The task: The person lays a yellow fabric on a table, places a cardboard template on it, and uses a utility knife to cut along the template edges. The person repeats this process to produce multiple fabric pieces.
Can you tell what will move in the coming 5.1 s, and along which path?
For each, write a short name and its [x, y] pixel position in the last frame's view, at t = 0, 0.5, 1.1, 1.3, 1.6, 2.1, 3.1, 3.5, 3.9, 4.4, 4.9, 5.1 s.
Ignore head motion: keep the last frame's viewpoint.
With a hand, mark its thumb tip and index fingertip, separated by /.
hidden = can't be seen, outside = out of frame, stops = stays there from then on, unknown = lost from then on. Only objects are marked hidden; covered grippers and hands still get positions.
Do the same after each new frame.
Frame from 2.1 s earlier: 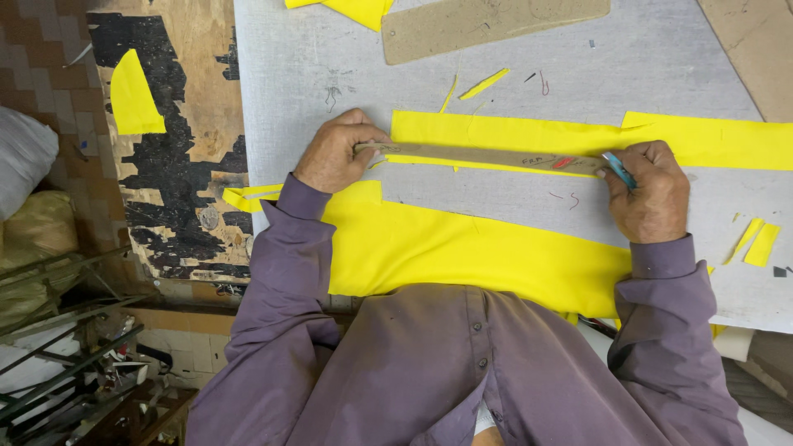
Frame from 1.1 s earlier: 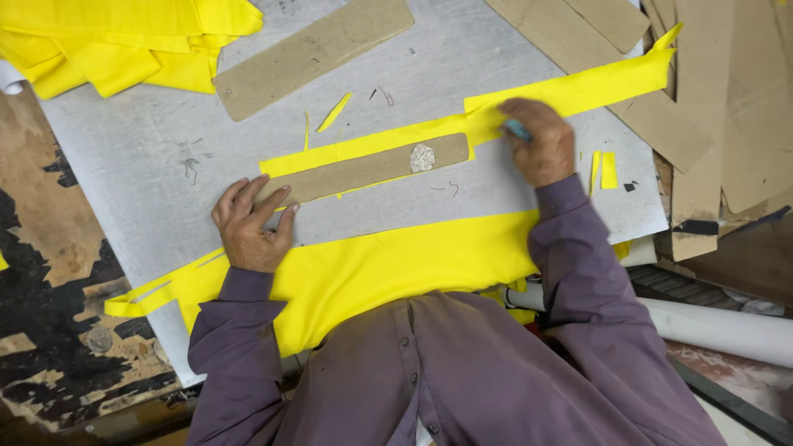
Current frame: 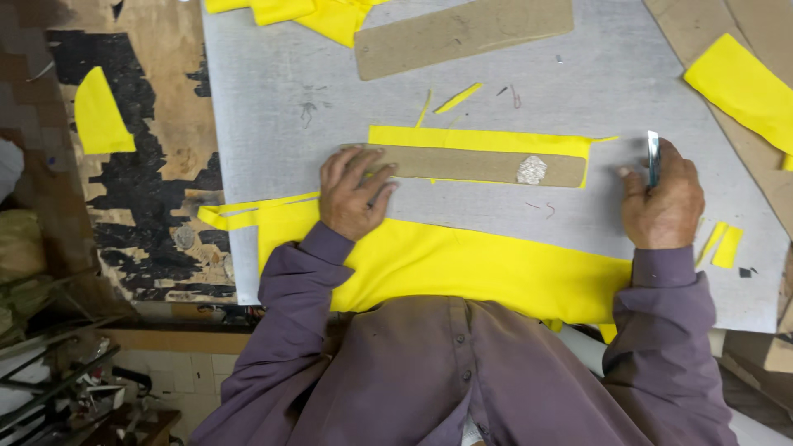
long cardboard template with a shiny patch: [471, 165] [471, 165] [471, 165] [471, 165] [471, 165] [471, 165] [463, 169] [468, 177] [460, 212] [335, 17] [322, 84] [322, 84]
blue utility knife: [653, 159] [628, 161] [600, 165] [632, 157] [619, 177] [387, 209] [542, 187] [576, 174] [575, 212] [602, 110] [735, 105] [592, 185]
yellow fabric strip: [478, 146] [478, 146] [478, 146] [478, 146] [478, 146] hidden hidden [490, 165] [479, 204] [275, 20] [308, 55] [308, 55]
yellow fabric strip: [746, 89] [746, 89] [746, 89] [746, 89] [746, 89] [746, 89] [746, 89] [746, 89] [746, 89] [746, 89] [771, 116] [659, 151]
stringy yellow fabric scrap: [248, 213] [248, 213] [248, 213] [248, 213] [248, 213] [236, 220] [271, 250] stops
left hand: [392, 186]/[392, 168] [378, 171]/[376, 161] [398, 166]/[393, 148] [402, 175]/[401, 147] [396, 183]/[388, 144] [333, 199]/[327, 200] [408, 196]/[411, 152] [428, 194]/[431, 170] [388, 211]/[402, 198] [220, 114]/[232, 85] [429, 185]/[431, 137] [439, 194]/[453, 163]
right hand: [608, 171]/[630, 145] [380, 148]/[368, 131] [559, 154]/[547, 143] [638, 158]/[630, 159] [613, 192]/[614, 179] [389, 213]/[378, 192] [527, 198]/[538, 159] [552, 201]/[569, 168] [558, 219]/[564, 199] [603, 111]/[608, 91] [725, 101]/[743, 83] [591, 176]/[600, 167]

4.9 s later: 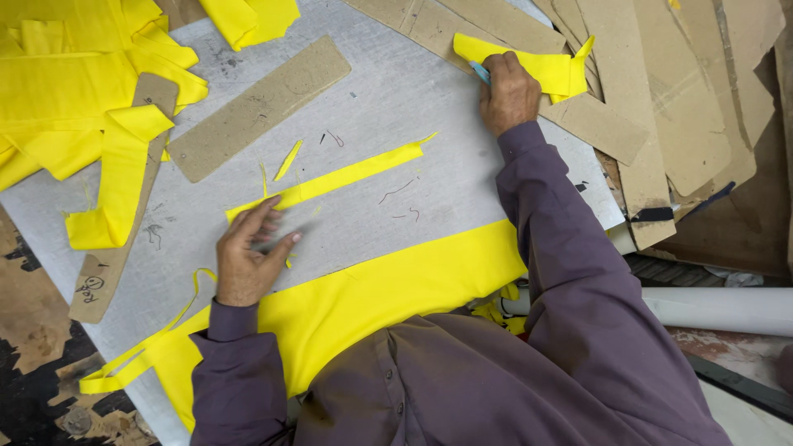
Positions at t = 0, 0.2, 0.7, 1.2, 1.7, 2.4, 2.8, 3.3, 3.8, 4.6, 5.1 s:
long cardboard template with a shiny patch: [139, 204] [139, 204] [139, 204] [139, 204] [139, 204] [157, 196] [280, 286] [283, 281] [301, 261] [336, 212] [338, 215]
blue utility knife: [481, 72] [418, 175] [365, 164] [472, 243] [455, 149] [426, 176] [390, 212] [392, 209] [425, 193] [459, 170] [446, 180]
yellow fabric strip: [121, 173] [121, 173] [121, 173] [121, 173] [121, 173] [153, 171] [285, 263] [265, 255] [77, 248] stops
yellow fabric strip: [527, 66] [467, 125] [353, 232] [361, 220] [368, 206] [363, 195] [355, 186] stops
left hand: [296, 240]/[276, 199] [304, 244]/[309, 211] [293, 277]/[293, 275] [299, 273]/[268, 259] [278, 254]/[253, 250] [116, 219]/[110, 198] [228, 282]/[233, 275] [175, 272]/[186, 257] [227, 308]/[212, 282] [218, 271]/[222, 262] [286, 271]/[269, 246]
right hand: [474, 72]/[475, 55] [415, 169]/[414, 159] [362, 174]/[356, 157] [467, 237]/[450, 221] [431, 165]/[440, 158] [409, 184]/[413, 175] [363, 216]/[358, 190] [373, 228]/[361, 221] [403, 208]/[396, 204] [443, 159]/[442, 164] [433, 183]/[428, 163]

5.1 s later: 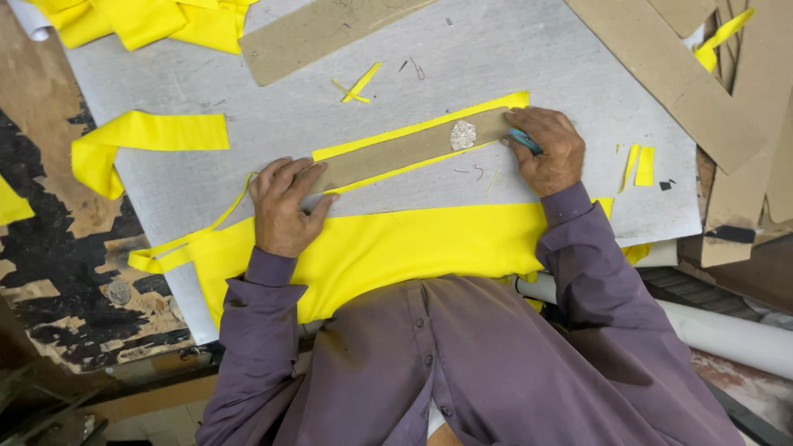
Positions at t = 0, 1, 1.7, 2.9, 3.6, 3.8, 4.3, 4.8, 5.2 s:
long cardboard template with a shiny patch: [399, 152] [411, 150] [401, 150] [404, 144] [404, 144] [404, 144] [404, 144] [405, 160] [427, 251]
blue utility knife: [524, 140] [533, 140] [527, 137] [355, 148] [514, 92] [571, 74] [532, 121] [549, 149] [543, 111]
yellow fabric strip: [421, 126] [421, 126] [421, 126] [421, 126] [421, 126] [421, 126] [421, 126] [421, 126] [423, 147]
left hand: [334, 198]/[322, 168] [334, 201]/[322, 164] [330, 199]/[320, 173] [395, 231]/[365, 180] [412, 226]/[379, 162] [416, 220]/[384, 165] [477, 156]/[499, 126] [479, 143]/[500, 115] [479, 219]/[494, 208]
right hand: [508, 141]/[511, 116] [534, 134]/[543, 101] [518, 130]/[521, 123] [360, 159]/[337, 148] [503, 107]/[487, 95] [578, 85]/[566, 76] [525, 117]/[528, 94] [557, 154]/[556, 134] [508, 124]/[537, 86]

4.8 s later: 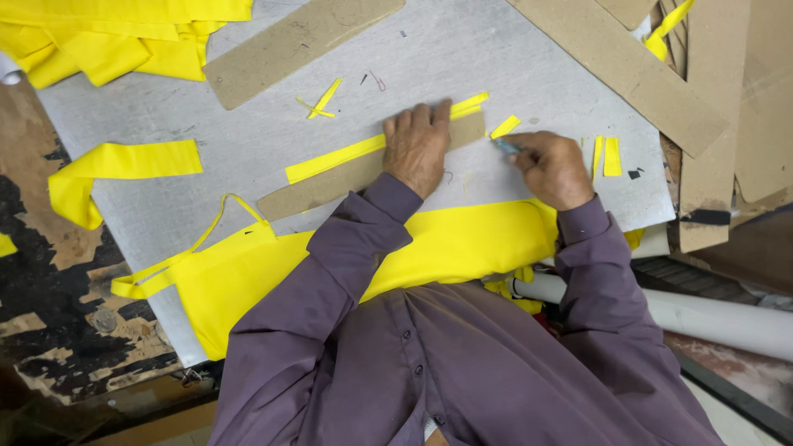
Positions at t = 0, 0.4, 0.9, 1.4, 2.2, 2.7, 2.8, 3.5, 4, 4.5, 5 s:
long cardboard template with a shiny patch: [369, 168] [401, 255] [384, 250] stops
blue utility knife: [509, 147] [494, 113] [534, 163] [523, 150] [533, 119] [425, 247] [457, 237] [486, 80] [484, 92] [470, 182] [238, 44]
yellow fabric strip: [109, 161] [109, 161] [109, 161] [109, 161] [110, 154] [356, 276] [373, 274] [406, 159] [408, 155] [436, 206] [183, 125]
yellow fabric strip: [374, 145] [387, 155] [433, 214] [440, 156] [403, 156] [403, 156] [403, 156] [410, 157] [411, 155] [429, 207] [181, 130]
thin yellow fabric trimming: hidden [384, 135] [329, 240] [259, 218] [244, 221] stops
left hand: [439, 147]/[457, 118] [447, 221]/[461, 208] [328, 257]/[321, 247] [294, 245]/[247, 177] [111, 163]/[90, 148] [349, 292]/[340, 281] [343, 296]/[341, 282] [333, 196]/[318, 193] [332, 192]/[317, 187] [373, 226]/[364, 199] [148, 212]/[87, 180]
right hand: [517, 151]/[513, 132] [467, 126]/[489, 88] [508, 176]/[505, 176] [498, 164]/[495, 162] [507, 119]/[516, 107] [407, 277]/[401, 264] [437, 257]/[434, 253] [477, 106]/[470, 86] [483, 116]/[476, 92] [465, 203]/[449, 183] [284, 87]/[280, 54]

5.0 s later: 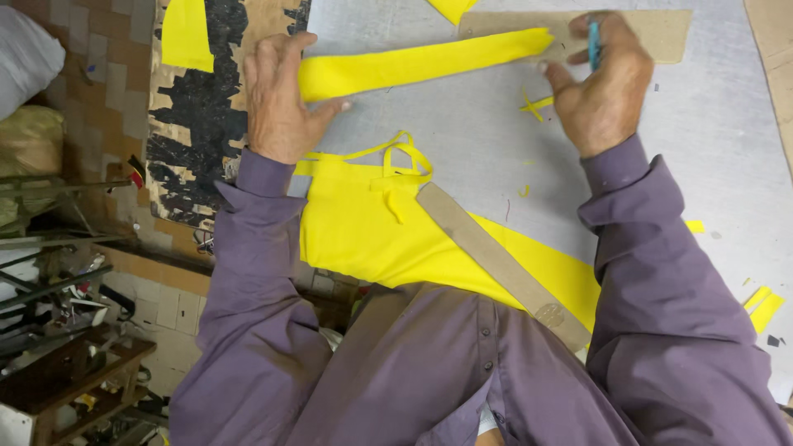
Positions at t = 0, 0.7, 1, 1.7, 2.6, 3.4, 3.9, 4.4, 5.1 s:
long cardboard template with a shiny patch: [502, 264] [540, 246] [680, 95] [755, 157] stops
blue utility knife: [595, 45] [577, 260] [655, 133] [699, 257] hidden [790, 348] stops
yellow fabric strip: [421, 63] [401, 58] stops
yellow fabric strip: [421, 67] [401, 60] stops
stringy yellow fabric scrap: [353, 167] [375, 176] [359, 131] [608, 228] [642, 428] hidden hidden hidden hidden
large irregular yellow fabric piece: hidden hidden hidden hidden hidden outside outside [524, 200] [452, 295]
left hand: [351, 118]/[331, 65] [383, 192]/[386, 172] [353, 146]/[364, 124] [521, 215]/[533, 180] [394, 229]/[396, 192] [432, 229]/[430, 205] [426, 170]/[435, 143] [610, 58]/outside [345, 126]/[436, 114]
right hand: [541, 86]/[568, 60] [552, 261]/[558, 245] [614, 140]/[629, 111] [684, 256]/[696, 240] outside [590, 53]/outside [522, 99]/[506, 71] [518, 423]/[487, 425] outside

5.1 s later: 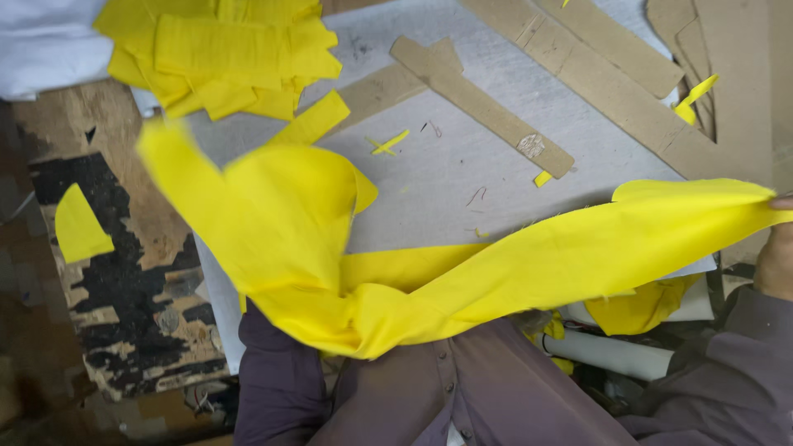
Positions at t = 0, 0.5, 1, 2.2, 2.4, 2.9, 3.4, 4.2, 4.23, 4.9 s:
long cardboard template with a shiny patch: [483, 108] [483, 108] [483, 108] [483, 108] [483, 108] [483, 108] [483, 108] [450, 77] [451, 77] [494, 53]
large irregular yellow fabric piece: [396, 310] [459, 279] [397, 192] [425, 211] [410, 204] [336, 188] [359, 221] [367, 215] stops
left hand: [230, 220]/[302, 177] [242, 284]/[238, 256] unknown
right hand: [768, 191]/[759, 200] [756, 150]/[746, 157] [752, 124]/[740, 132] [668, 168]/[680, 152] [693, 136]/[691, 137] [539, 153]/[542, 138] [535, 182]/[541, 173] [504, 115]/[509, 79] [507, 112]/[509, 79] [527, 79]/[519, 69]

